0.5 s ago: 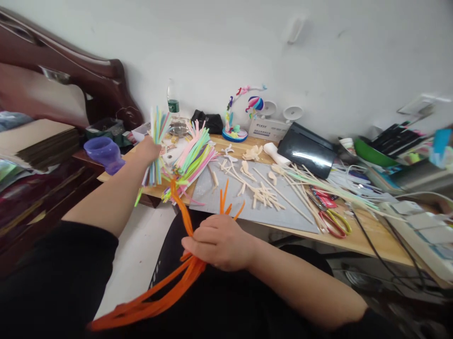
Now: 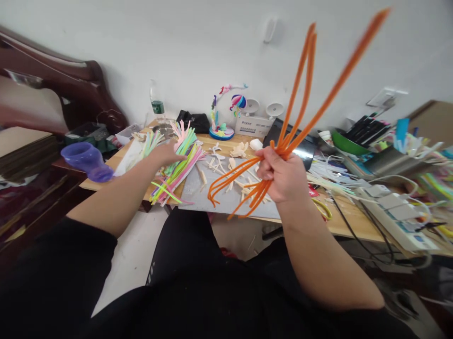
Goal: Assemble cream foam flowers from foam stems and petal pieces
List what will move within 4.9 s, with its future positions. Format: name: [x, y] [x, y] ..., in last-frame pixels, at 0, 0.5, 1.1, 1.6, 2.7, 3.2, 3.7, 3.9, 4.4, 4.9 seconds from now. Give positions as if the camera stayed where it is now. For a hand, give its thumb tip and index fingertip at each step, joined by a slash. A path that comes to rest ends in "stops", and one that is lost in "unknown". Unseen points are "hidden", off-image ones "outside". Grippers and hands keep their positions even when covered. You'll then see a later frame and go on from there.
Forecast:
bunch of orange pipe cleaners: [277, 158] [326, 159] [326, 170] [320, 172] [171, 180] [171, 181] [175, 177] [177, 175] [186, 167] [201, 183]
green and pastel pipe cleaner bundle: [147, 149] [147, 150] [136, 157] stops
pink, yellow and brown pipe cleaner bundle: [178, 171] [178, 171] [169, 163] [159, 152] [153, 151] [151, 152] [152, 151] [155, 151] [152, 150] [157, 152]
left hand: [183, 159]/[174, 143] [159, 159]/[154, 147] [158, 165]/[156, 162] [152, 164]/[145, 162] [156, 172]/[156, 166] [154, 172]/[156, 167] [154, 174]/[156, 167] [152, 173]/[157, 166] [149, 171]/[151, 164] [161, 163]/[154, 157]
right hand: [265, 147]/[260, 155] [321, 144]/[311, 153] [321, 158]/[310, 166] [311, 162]/[302, 169] [158, 168]/[161, 167] [161, 169]/[160, 168] unknown

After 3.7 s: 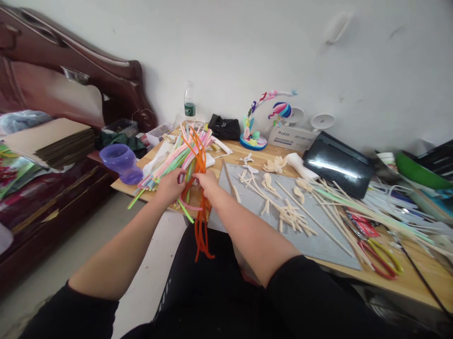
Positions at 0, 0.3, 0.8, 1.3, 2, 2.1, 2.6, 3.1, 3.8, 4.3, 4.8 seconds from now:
bunch of orange pipe cleaners: [206, 188] [208, 186] [221, 180] [252, 212] [431, 268] [452, 284] outside outside outside hidden hidden
left hand: [185, 182]/[187, 174] [183, 181]/[188, 174] [180, 178]/[182, 171] [197, 173]/[189, 165] [335, 301]/[314, 308] [328, 298]/[310, 307] [387, 247]/[374, 249] [373, 256]/[370, 262] outside [323, 285]/[319, 282] [284, 237]/[279, 236]

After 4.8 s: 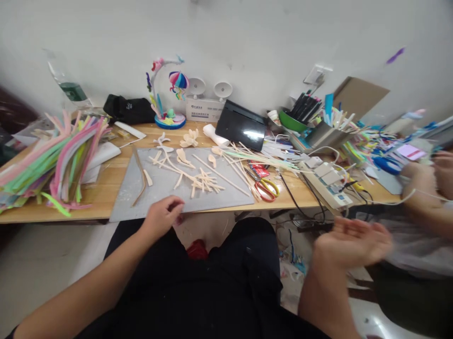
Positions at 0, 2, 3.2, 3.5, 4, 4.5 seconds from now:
long straight cream stem: [222, 176] [216, 166] [189, 140] [185, 152] [185, 152] [181, 151]
left hand: [179, 205]/[180, 205] [172, 160]/[176, 160] [183, 146]/[186, 150] [179, 144]/[181, 150] [177, 142]/[179, 141] [171, 140]/[174, 143]
right hand: [372, 230]/[369, 225] [234, 180]/[232, 181] [189, 148]/[186, 149] [187, 154]/[184, 157] [187, 157]/[184, 159] [183, 160]/[184, 160]

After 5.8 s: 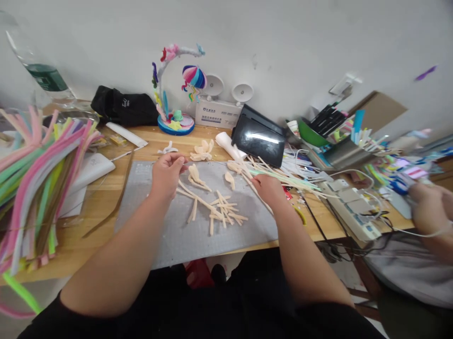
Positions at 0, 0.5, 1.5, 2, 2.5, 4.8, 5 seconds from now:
cream petal piece with short stalk: [196, 176] [195, 177] [199, 165] [200, 165] [201, 168] [202, 173] [202, 173]
small cream petal piece: [230, 179] [230, 179] hidden hidden hidden [221, 167] [219, 163]
long straight cream stem: [253, 188] [266, 199] hidden hidden hidden hidden hidden
left hand: [184, 157]/[184, 157] [187, 172]/[192, 167] [202, 170]/[195, 159] [196, 164]/[190, 165] [197, 164]/[195, 169] unknown
right hand: [252, 180]/[254, 184] [229, 181]/[228, 173] [205, 178]/[206, 180] [206, 175]/[203, 175] [205, 178]/[202, 174] [225, 175]/[222, 172] [225, 168]/[224, 167]

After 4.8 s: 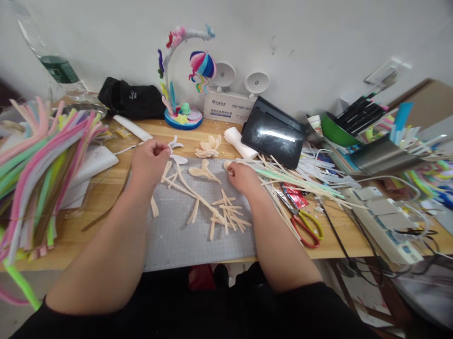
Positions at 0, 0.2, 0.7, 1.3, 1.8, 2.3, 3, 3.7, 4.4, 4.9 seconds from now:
small cream petal piece: [227, 165] [226, 161] [212, 157] [206, 171] [188, 161] [177, 144] [202, 156] [202, 167] [160, 151] hidden
short cream stem: hidden hidden hidden hidden hidden hidden [240, 177] [215, 185] [229, 187] [244, 177]
right hand: [231, 174]/[228, 171] [232, 167]/[231, 166] [225, 165]/[226, 162] [214, 174]/[215, 173] [255, 153]/[252, 151] [272, 159]/[268, 158] [248, 185]/[243, 181] [220, 193]/[220, 195] [235, 191]/[238, 194] [249, 190]/[249, 189]

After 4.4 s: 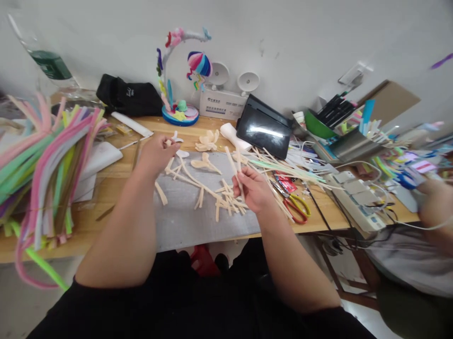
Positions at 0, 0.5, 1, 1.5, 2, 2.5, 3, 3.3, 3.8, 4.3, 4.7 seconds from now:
small cream petal piece: [170, 142] hidden hidden hidden hidden [189, 148] [196, 148] [168, 153] [130, 160] stops
long branched cream stem: [199, 185] [199, 185] [199, 185] [198, 186] [201, 176] [202, 188] [201, 188] [201, 185] [201, 188] [199, 177] [200, 166]
short cream stem: [234, 169] [244, 165] [247, 167] [240, 167] hidden hidden hidden hidden hidden hidden hidden
left hand: [176, 144]/[171, 144] [155, 146]/[157, 146] [163, 146]/[162, 147] [143, 125]/[152, 131] [146, 129]/[150, 133] [195, 152]/[192, 152] [199, 151]/[195, 150] [180, 150]/[181, 142] [187, 169]/[179, 172] [189, 162]/[190, 166] [189, 149]/[188, 152]
right hand: [239, 174]/[241, 177] [248, 176]/[248, 176] [248, 176]/[248, 168] [178, 167]/[171, 166] [176, 157]/[178, 155] [194, 163]/[195, 156] [199, 163]/[198, 159] [211, 152]/[212, 154] [210, 157]/[213, 156] [209, 159]/[213, 160] [204, 166]/[209, 166]

